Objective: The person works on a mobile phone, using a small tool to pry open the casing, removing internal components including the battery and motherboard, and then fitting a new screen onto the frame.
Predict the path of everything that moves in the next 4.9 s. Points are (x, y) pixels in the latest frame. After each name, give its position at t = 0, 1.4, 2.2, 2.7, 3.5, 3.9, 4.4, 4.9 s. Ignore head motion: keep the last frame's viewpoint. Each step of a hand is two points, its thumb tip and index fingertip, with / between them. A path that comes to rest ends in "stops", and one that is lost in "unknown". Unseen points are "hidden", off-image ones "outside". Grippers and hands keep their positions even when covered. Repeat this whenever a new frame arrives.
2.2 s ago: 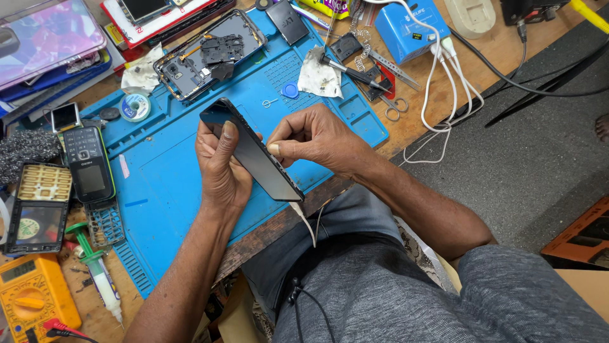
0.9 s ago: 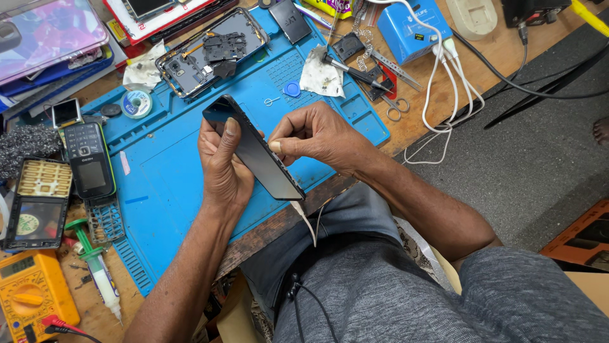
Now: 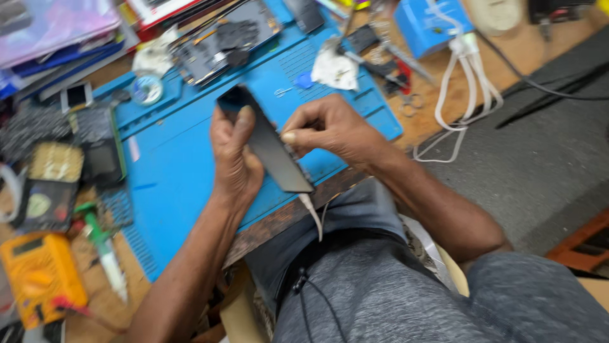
black smartphone with exposed battery: (265, 140) (269, 130) (280, 135) (279, 142) (275, 141) (282, 146) (289, 140) (290, 143)
left hand: (251, 112)/(244, 96) (230, 106)/(242, 92) (260, 108)/(251, 92) (263, 114)/(256, 106) (267, 115)/(259, 102) (261, 107)/(269, 106) (263, 111)/(262, 115) (263, 116)/(265, 118)
right hand: (289, 137)/(287, 138) (293, 145)/(284, 138) (296, 153)/(288, 145) (295, 161)/(287, 152) (289, 154)/(291, 155) (280, 119)/(291, 128) (291, 114)/(300, 128) (293, 116)/(296, 125)

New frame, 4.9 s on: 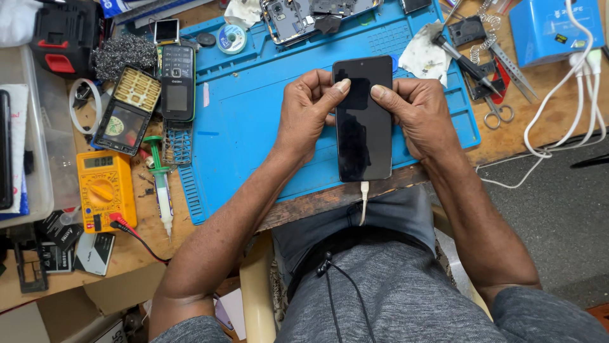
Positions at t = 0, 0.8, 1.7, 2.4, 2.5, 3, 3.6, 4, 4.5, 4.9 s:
black smartphone with exposed battery: (364, 119) (341, 92) (353, 71) (320, 74) stops
left hand: (347, 83)/(346, 86) (312, 59)/(318, 64) (342, 82)/(343, 61) (279, 64)/(339, 32) (279, 64)/(338, 34) (280, 64)/(339, 35) (284, 65)/(339, 34) (284, 65)/(339, 37) (284, 65)/(340, 38) (284, 67)/(341, 42)
right hand: (375, 91)/(374, 102) (366, 109)/(362, 111) (363, 108)/(360, 84) (345, 154)/(350, 85) (365, 163)/(399, 77) (378, 144)/(420, 65) (368, 130)/(390, 65) (368, 129)/(390, 63) (371, 123)/(393, 59) (370, 121)/(390, 60)

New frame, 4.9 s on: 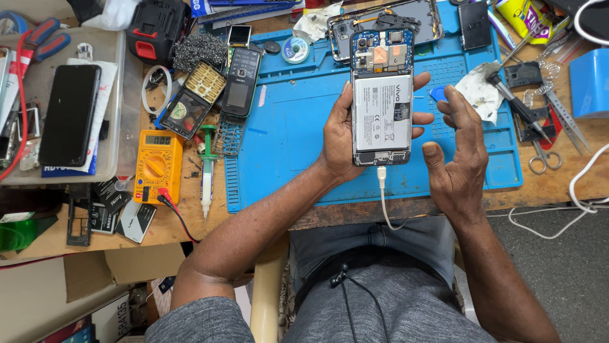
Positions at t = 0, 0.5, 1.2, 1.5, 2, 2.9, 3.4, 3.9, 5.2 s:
black smartphone with exposed battery: (382, 97) (382, 98) (413, 93) (383, 69) (340, 32) (273, 29) (342, 38) (357, 76) (366, 84)
white charging cable: (383, 205) (383, 205) (383, 205) (429, 195) (579, 219) stops
left hand: (348, 83)/(405, 69) (350, 84)/(403, 76) (407, 110)/(414, 103) (382, 96)/(385, 86) (334, 53)/(338, 35) (272, 46)/(277, 29) (334, 52)/(348, 46) (311, 65)/(372, 55) (332, 75)/(382, 68)
right hand: (421, 145)/(450, 93) (412, 145)/(437, 100) (425, 127)/(433, 100) (406, 140)/(394, 153) (479, 176)/(468, 166) (402, 60)/(409, 45) (389, 54)/(387, 46) (375, 75)/(367, 65) (393, 67)/(382, 40)

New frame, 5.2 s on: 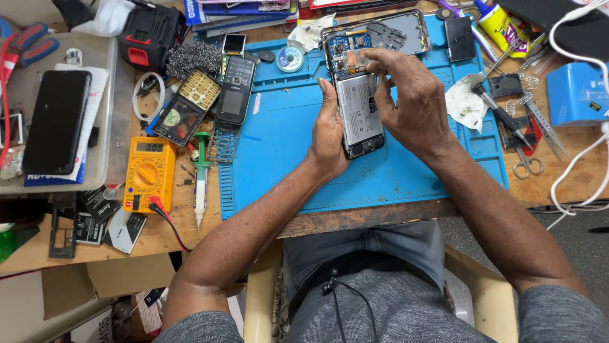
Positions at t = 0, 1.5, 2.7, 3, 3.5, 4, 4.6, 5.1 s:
black smartphone with exposed battery: (355, 92) (357, 93) (344, 62) (345, 63) (344, 59) (319, 69) (363, 59) (369, 66)
left hand: (322, 83)/(370, 77) (319, 81)/(371, 68) (331, 75)/(320, 48) (322, 73)/(316, 45) (320, 74)/(316, 45) (288, 68)/(348, 68) (338, 85)/(327, 53) (360, 86)/(358, 80)
right hand: (380, 76)/(370, 50) (389, 65)/(384, 55) (377, 95)/(364, 73) (377, 95)/(366, 73) (379, 93)/(364, 74) (353, 115)/(346, 88) (363, 91)/(362, 74) (390, 92)/(388, 74)

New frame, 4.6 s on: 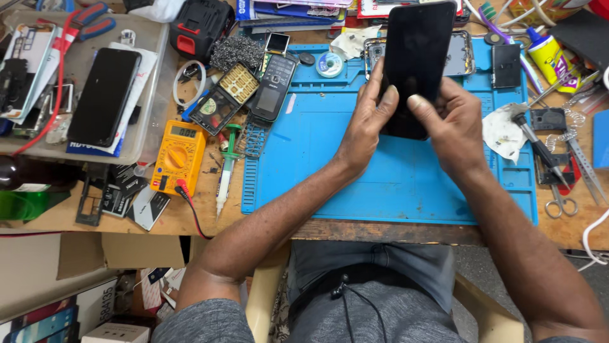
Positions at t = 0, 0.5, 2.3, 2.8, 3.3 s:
left hand: (386, 91)/(378, 59) (406, 96)/(405, 90) (453, 117)/(461, 94) (263, 95)/(238, 69) (278, 102)/(258, 79)
right hand: (411, 101)/(411, 84) (438, 106)/(438, 88) unknown

